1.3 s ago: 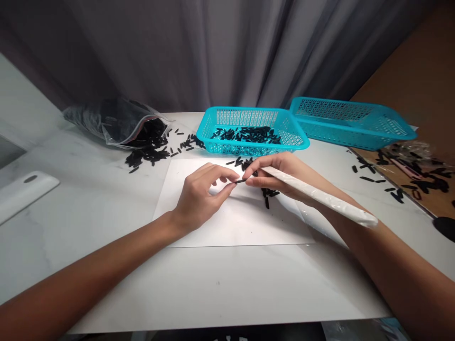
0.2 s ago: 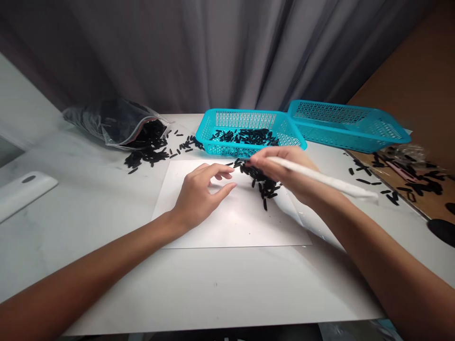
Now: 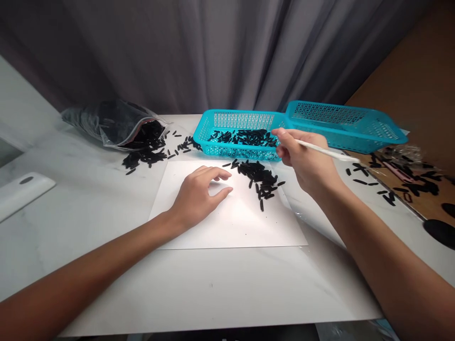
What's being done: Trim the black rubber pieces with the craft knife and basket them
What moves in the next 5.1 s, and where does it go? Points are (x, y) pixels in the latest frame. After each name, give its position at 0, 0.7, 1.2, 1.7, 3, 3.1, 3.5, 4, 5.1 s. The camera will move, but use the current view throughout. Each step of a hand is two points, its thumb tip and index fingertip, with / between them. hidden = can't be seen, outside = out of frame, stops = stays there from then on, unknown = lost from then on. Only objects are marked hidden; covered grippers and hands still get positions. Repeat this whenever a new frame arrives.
craft knife with long white wrapped handle: (321, 150) (289, 163) (278, 168) (298, 173) (289, 199) (290, 200) (292, 203) (290, 203) (285, 209)
left hand: (228, 188)/(230, 179) (236, 191)/(238, 188) (227, 187)/(231, 187) (227, 179)/(226, 174) (228, 179)/(227, 175) stops
right hand: (274, 126)/(272, 139) (237, 157)/(233, 167) (229, 170)/(228, 176) (238, 170)/(240, 170) (232, 179)/(236, 180) (232, 179)/(236, 181) (234, 176)/(235, 179) (234, 176)/(235, 177) (231, 180)/(236, 180)

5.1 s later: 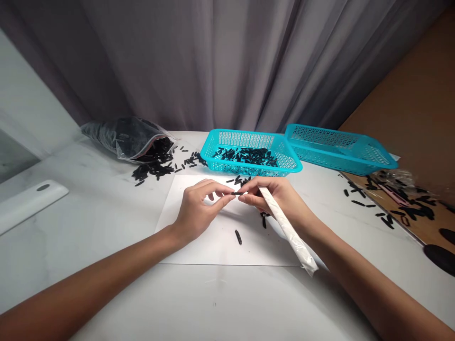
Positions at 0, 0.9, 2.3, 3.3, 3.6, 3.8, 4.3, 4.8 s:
craft knife with long white wrapped handle: (287, 227) (330, 245) outside (294, 213) (315, 219) (332, 226) (350, 211) (347, 206)
small black rubber piece: (238, 237) (238, 237) (222, 194) (240, 206) (239, 203) (242, 206) (246, 210) (248, 214)
left hand: (234, 196)/(234, 194) (239, 199)/(236, 200) (227, 196)/(234, 189) (237, 208)/(239, 204) (239, 207)/(237, 203) (242, 210)/(239, 206) (248, 214)/(244, 211) (251, 217)/(246, 216)
right hand: (236, 197)/(240, 197) (240, 208)/(244, 203) (412, 123)/(394, 123) (243, 202)/(247, 209) (246, 206)/(248, 210) (250, 207)/(251, 212) (254, 212)/(258, 217) (255, 217)/(256, 219)

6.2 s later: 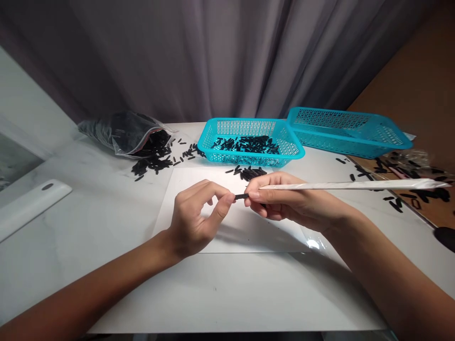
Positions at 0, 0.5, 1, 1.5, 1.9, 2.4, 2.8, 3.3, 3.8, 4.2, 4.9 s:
craft knife with long white wrapped handle: (347, 186) (346, 189) (356, 155) (308, 181) (309, 193) (323, 207) (347, 201) (328, 180) (326, 181) (336, 186) (338, 185)
small black rubber piece: hidden hidden hidden hidden (231, 193) (235, 192) (240, 192) (243, 197) stops
left hand: (231, 194)/(231, 207) (230, 193)/(231, 208) (230, 195)/(234, 207) (233, 192)/(235, 188) (234, 195)/(236, 192) (237, 195)/(234, 193) (237, 195)/(236, 193) (239, 199)/(239, 198) (237, 198)/(235, 202) stops
right hand: (247, 196)/(253, 211) (244, 198)/(253, 212) (260, 149)/(259, 157) (237, 179)/(223, 176) (235, 188)/(232, 196) (240, 193)/(236, 190) (245, 195)/(244, 197) (247, 200)/(247, 206) (245, 197)/(244, 205) (247, 200)/(246, 205) (248, 202)/(246, 206)

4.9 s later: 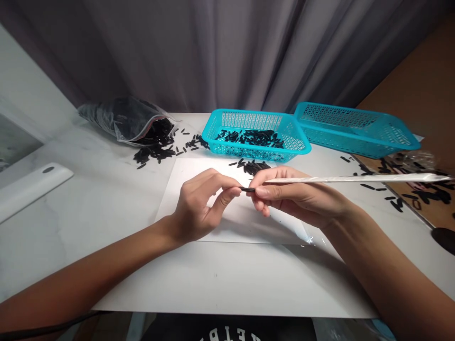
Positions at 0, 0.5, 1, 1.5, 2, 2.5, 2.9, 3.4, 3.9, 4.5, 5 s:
craft knife with long white wrapped handle: (350, 179) (357, 183) (355, 180) (353, 177) (350, 176) (348, 186) (354, 185) (336, 214) (336, 210) (334, 214) (338, 224)
small black rubber piece: (248, 189) (250, 194) (249, 192) (248, 192) (247, 192) (244, 192) (238, 181) (239, 181) (237, 183) stops
left hand: (240, 191)/(241, 194) (244, 198)/(246, 198) (242, 196)/(244, 197) (241, 195)/(243, 199) (241, 196)/(242, 201) (237, 192)/(237, 201) (232, 185)/(232, 197) (233, 184)/(235, 196) (232, 178)/(234, 191) stops
right hand: (254, 193)/(251, 197) (257, 195)/(256, 198) (257, 194)/(255, 198) (254, 192)/(253, 201) (253, 190)/(252, 202) (248, 189)/(246, 201) (265, 158)/(249, 163) (248, 196)/(265, 195) (248, 200)/(259, 195) (246, 197)/(259, 199) (245, 194)/(262, 194)

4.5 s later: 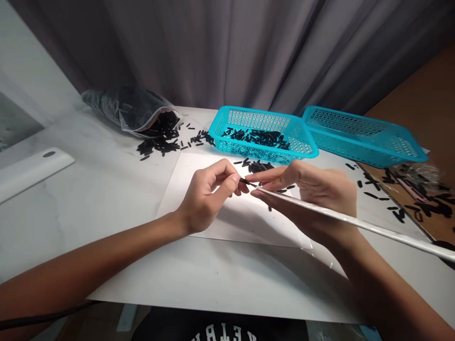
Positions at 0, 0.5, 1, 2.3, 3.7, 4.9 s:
craft knife with long white wrapped handle: (350, 220) (352, 230) (355, 194) (345, 261) (348, 265) (361, 225)
small black rubber piece: (244, 181) (244, 181) (243, 174) (247, 179) (248, 182) (255, 189)
left hand: (240, 175)/(238, 189) (241, 173)/(239, 189) (237, 169)/(235, 184) (247, 179)/(242, 192) (247, 180)/(243, 192) (253, 183)/(247, 196)
right hand: (254, 196)/(268, 199) (253, 193)/(271, 194) (256, 184)/(277, 185) (260, 189)/(272, 206) (267, 193)/(265, 212) (263, 176)/(266, 178)

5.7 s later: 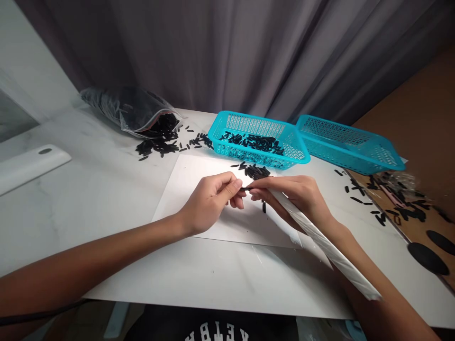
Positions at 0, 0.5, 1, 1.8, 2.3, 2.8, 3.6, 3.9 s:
craft knife with long white wrapped handle: (318, 238) (315, 241) (317, 142) (269, 197) (257, 190) (268, 186) (308, 182) (341, 167)
small black rubber piece: (246, 189) (245, 188) (293, 111) hidden hidden hidden hidden hidden
handful of black rubber pieces: hidden hidden hidden hidden (246, 171) (253, 165) (281, 161) (285, 161)
left hand: (244, 179)/(241, 199) (242, 178)/(240, 197) (222, 186)/(235, 190) (227, 185)/(226, 162) (226, 184)/(227, 166) (227, 184)/(227, 169) stops
right hand: (252, 190)/(251, 194) (254, 190)/(249, 191) (293, 121)/(294, 119) (249, 205)/(246, 169) (241, 177)/(239, 167) (246, 165)/(246, 155) (275, 147)/(279, 160) (286, 133)/(280, 156)

